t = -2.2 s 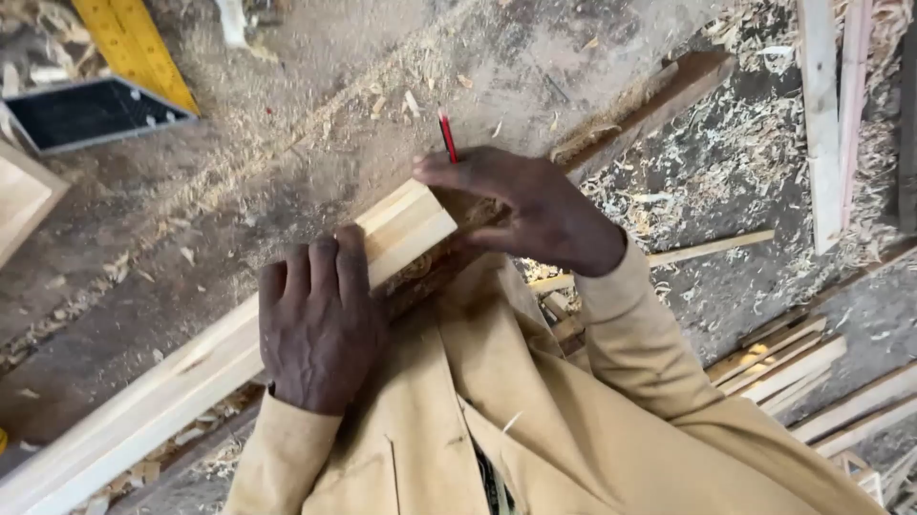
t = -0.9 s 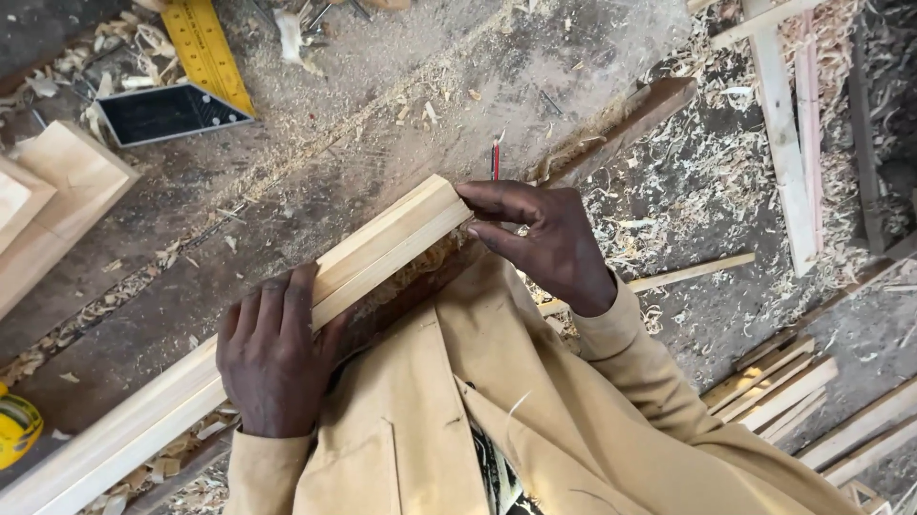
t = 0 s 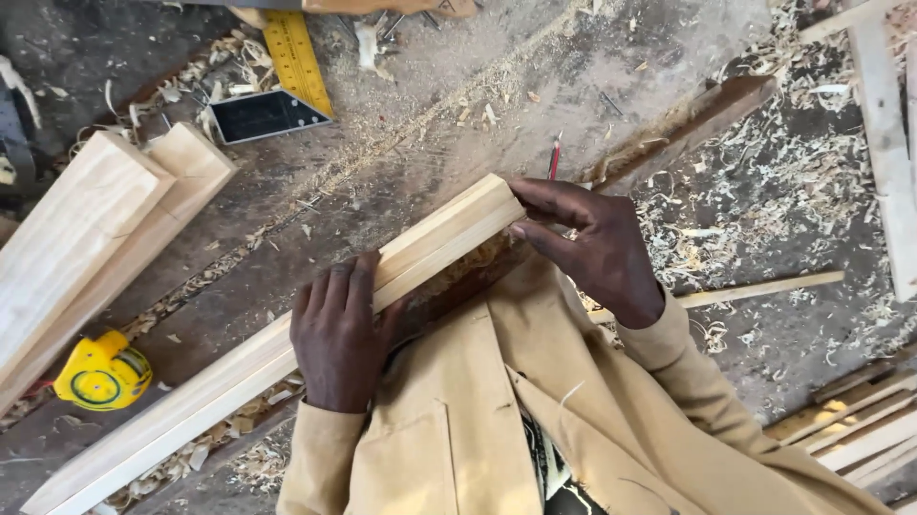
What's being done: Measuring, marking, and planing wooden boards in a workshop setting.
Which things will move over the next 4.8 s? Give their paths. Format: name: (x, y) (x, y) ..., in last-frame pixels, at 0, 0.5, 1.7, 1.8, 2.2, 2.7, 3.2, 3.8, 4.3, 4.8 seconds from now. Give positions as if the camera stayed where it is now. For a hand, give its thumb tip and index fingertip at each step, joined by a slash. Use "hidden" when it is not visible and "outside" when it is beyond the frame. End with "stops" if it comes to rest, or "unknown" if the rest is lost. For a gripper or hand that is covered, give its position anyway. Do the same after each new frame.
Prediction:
narrow pale wooden board: (261, 351) (219, 426) stops
red pencil: (553, 160) (808, 177) (609, 181) (591, 182) (540, 168) (547, 174) (503, 238) (567, 162) (593, 147) (493, 245)
yellow tape measure: (103, 375) (103, 375) (288, 500) outside (138, 502) (148, 486) (155, 478) (149, 472) (155, 461) (163, 453)
left hand: (411, 291)/(373, 256) (330, 216)/(335, 199) (339, 465)/(309, 431) (252, 467)/(225, 480) (180, 445)/(158, 458) (162, 425)/(159, 464) (162, 418)/(156, 456) (157, 418)/(154, 459) (159, 409)/(156, 443) (167, 403)/(159, 437)
right hand: (515, 230)/(513, 182) (747, 201)/(751, 185) (507, 330)/(500, 303) (580, 219)/(567, 209) (509, 191)/(508, 197) (516, 209)/(516, 180) (547, 235)/(528, 244) (588, 138)/(584, 145) (568, 170)/(597, 140) (472, 254)/(464, 244)

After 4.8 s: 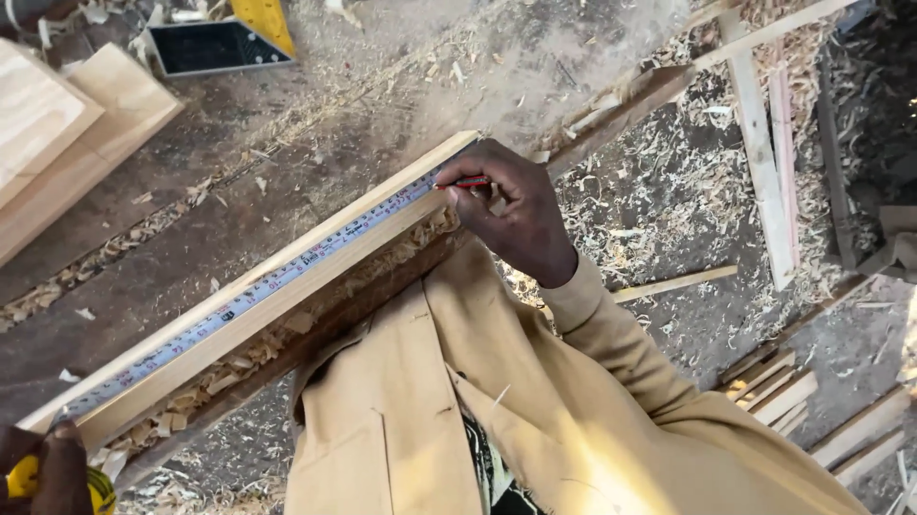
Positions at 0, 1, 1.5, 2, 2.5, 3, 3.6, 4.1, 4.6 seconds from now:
narrow pale wooden board: (241, 329) (241, 329) (241, 329) (241, 329) (241, 329) (241, 329) (241, 329) (241, 329) (193, 342)
narrow pale wooden board: (226, 299) (226, 299) (226, 299) (226, 299) (226, 299) (226, 299) (226, 299) (226, 299) (179, 334)
red pencil: (470, 183) (469, 191) (477, 201) (486, 211) (494, 221) (478, 176) hidden hidden hidden
yellow tape measure: (57, 486) (64, 490) (65, 425) outside stops
yellow and black try square: (244, 34) (244, 34) (244, 34) (302, 96) (414, 213) (412, 200) (408, 194) (411, 201) (536, 147)
left hand: (64, 422)/(54, 464) (67, 423)/(67, 470) (60, 381)/(51, 370) (119, 311)/(57, 278) (441, 269)/(404, 196) (416, 260)/(418, 197) (409, 254)/(411, 193) (417, 257)/(413, 198) (300, 257)/(274, 244)
right hand: (451, 190)/(440, 187) (451, 200)/(439, 197) (353, 43)/(348, 53) (337, 151)/(280, 138) (481, 261)/(460, 244) (495, 188)/(468, 157) (472, 212)/(443, 183) (490, 249)/(465, 234) (538, 196)/(515, 201)

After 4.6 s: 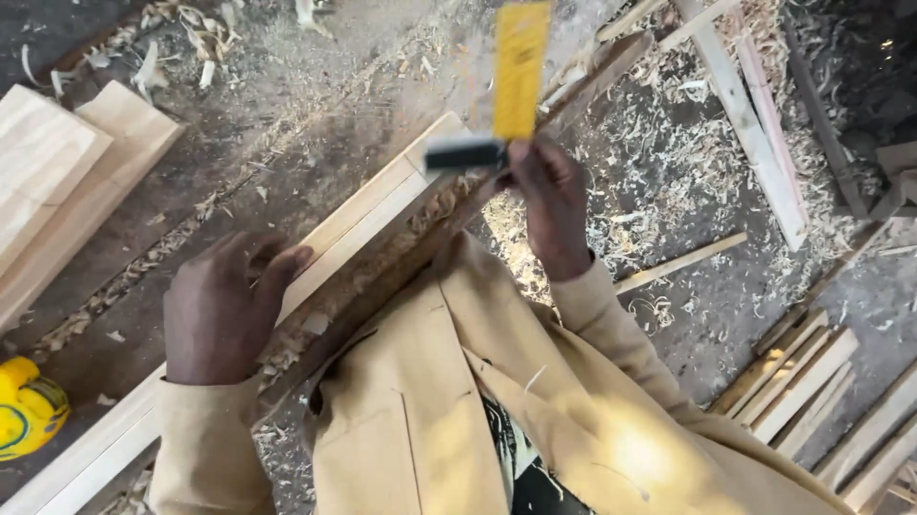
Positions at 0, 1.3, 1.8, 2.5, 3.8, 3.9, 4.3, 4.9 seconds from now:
narrow pale wooden board: (215, 351) (332, 232) (352, 234) (356, 233) (389, 234) (393, 239) (402, 229) (393, 234)
narrow pale wooden board: (201, 336) (275, 198) stops
red pencil: hidden hidden (599, 42) (562, 22) (629, 61) (600, 80) (579, 98) (608, 74)
yellow and black try square: (504, 107) (534, 78) (529, 56) (522, 54) (603, 47) (575, 69) (548, 81) (544, 75)
left hand: (303, 247)/(278, 243) (518, 114)/(485, 92) (532, 106)/(515, 54) (523, 116)/(512, 53) (493, 121)/(487, 131) (508, 98)/(492, 98) (572, 126)/(543, 87) (510, 131)/(519, 70)
right hand: (513, 149)/(495, 162) (561, 95)/(551, 92) (606, 44)/(596, 23) (575, 30)/(553, 16) (628, 82)/(615, 80) (605, 94)/(592, 89) (566, 121)/(562, 114) (577, 97)/(583, 69)

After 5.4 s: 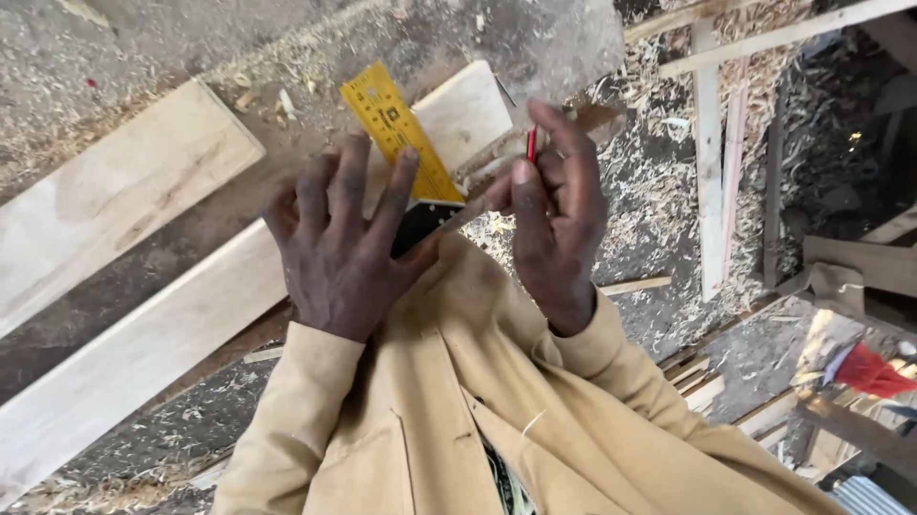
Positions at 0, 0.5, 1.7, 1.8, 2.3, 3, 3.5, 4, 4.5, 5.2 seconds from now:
narrow pale wooden board: (201, 308) (218, 308) (155, 347) (183, 322) stops
narrow pale wooden board: (100, 207) (100, 207) (100, 207) (100, 207) outside outside outside outside outside outside
red pencil: (532, 146) (471, 122) (475, 217) (484, 204) (320, 194) (108, 183) (11, 91) (83, 141) (139, 180) (181, 136)
yellow and black try square: (408, 160) (392, 124) (395, 190) (400, 158) (189, 111) outside outside outside outside (65, 196)
left hand: (447, 224)/(400, 150) (438, 201)/(399, 138) (291, 246)/(236, 193) (125, 256)/(30, 205) outside (69, 246)/outside (47, 231)/outside (36, 231)/outside (80, 256)/outside (26, 269)/outside
right hand: (524, 162)/(536, 113) (460, 123)/(458, 92) (436, 205)/(432, 195) (449, 195)/(440, 186) (262, 178)/(276, 149) (79, 217)/(88, 208) (18, 118)/(14, 68) (41, 152)/outside (102, 243)/(106, 181) (133, 200)/(142, 178)

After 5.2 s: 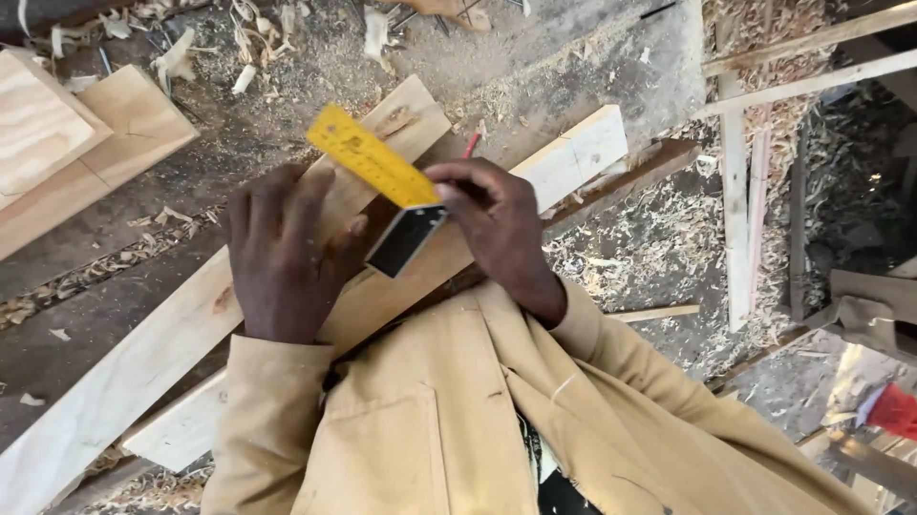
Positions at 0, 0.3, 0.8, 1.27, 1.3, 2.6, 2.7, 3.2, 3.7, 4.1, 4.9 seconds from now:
narrow pale wooden board: (384, 293) (384, 293) (384, 293) (384, 293) (384, 293) (394, 296) (389, 293) (248, 370) (186, 390) (228, 344) (232, 356)
narrow pale wooden board: (201, 315) (210, 302) (223, 309) (216, 318) (216, 321) (168, 372) (168, 372) (160, 374) (116, 368) (141, 340) (150, 361)
red pencil: (470, 147) (469, 138) (461, 138) (401, 148) (396, 149) hidden hidden (481, 119) (436, 127) (367, 125) (338, 179)
yellow and black try square: (394, 183) (359, 176) (366, 175) (359, 176) (359, 177) (252, 46) stops
left hand: (367, 229)/(332, 178) (394, 231)/(358, 172) (398, 225)/(363, 166) (401, 228)/(361, 169) (400, 229)/(360, 169) (398, 341)/(357, 288) (394, 337)/(344, 293) (275, 395)/(197, 373) (226, 406)/(119, 360) (239, 388)/(118, 358) (272, 396)/(123, 374)
right hand: (438, 187)/(429, 175) (432, 176)/(423, 161) (456, 157)/(446, 94) (423, 167)/(393, 134) (414, 168)/(386, 134) (467, 87)/(463, 68) (492, 123)/(497, 105) (441, 184)/(453, 131) (397, 213)/(409, 129) (375, 242)/(362, 140) (415, 297)/(332, 205)

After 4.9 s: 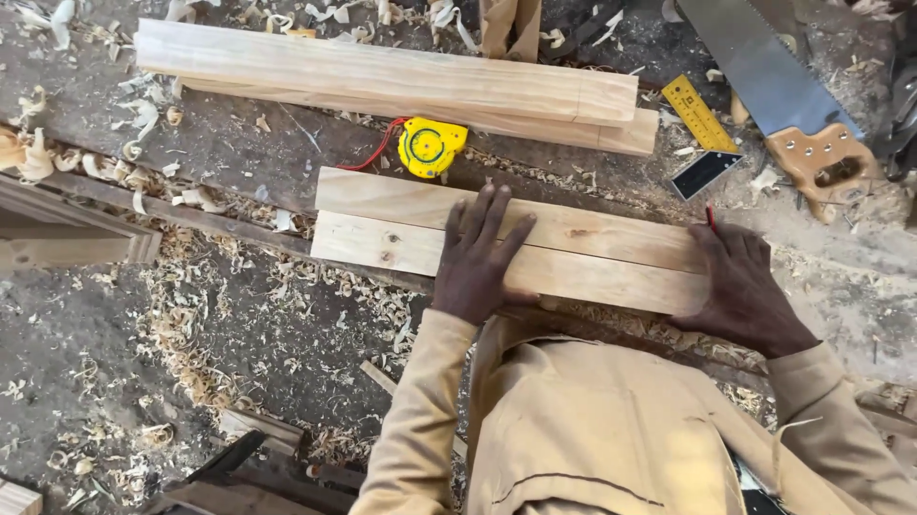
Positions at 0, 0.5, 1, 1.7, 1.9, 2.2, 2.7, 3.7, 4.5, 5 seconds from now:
narrow pale wooden board: (523, 269) (519, 288) (527, 262) (525, 248) (597, 252) (609, 264) (618, 253) (722, 292) (697, 255) (742, 247)
narrow pale wooden board: (527, 225) (522, 240) (505, 287) (495, 222) (574, 230) (589, 235) (598, 237) (602, 275) (588, 260) (610, 258)
red pencil: (709, 217) (708, 255) (705, 305) outside (898, 318) (870, 314) (875, 297) outside (893, 251) (893, 258)
left hand: (539, 305)/(531, 215) (548, 326)/(476, 282) (494, 260)/(512, 237) (545, 258)/(526, 217) (619, 304)/(625, 246) (625, 299)/(660, 252) (678, 291)/(707, 239) (711, 313)/(718, 272) (698, 288)/(721, 266) (728, 281)/(734, 267)
right hand: (669, 325)/(689, 228) (671, 377)/(689, 270) (688, 353)/(698, 324) outside (863, 332)/(860, 310) (847, 313)/(844, 298) (858, 304)/(857, 284) (900, 288)/(885, 275) (890, 256)/(895, 233) (902, 257)/(888, 236)

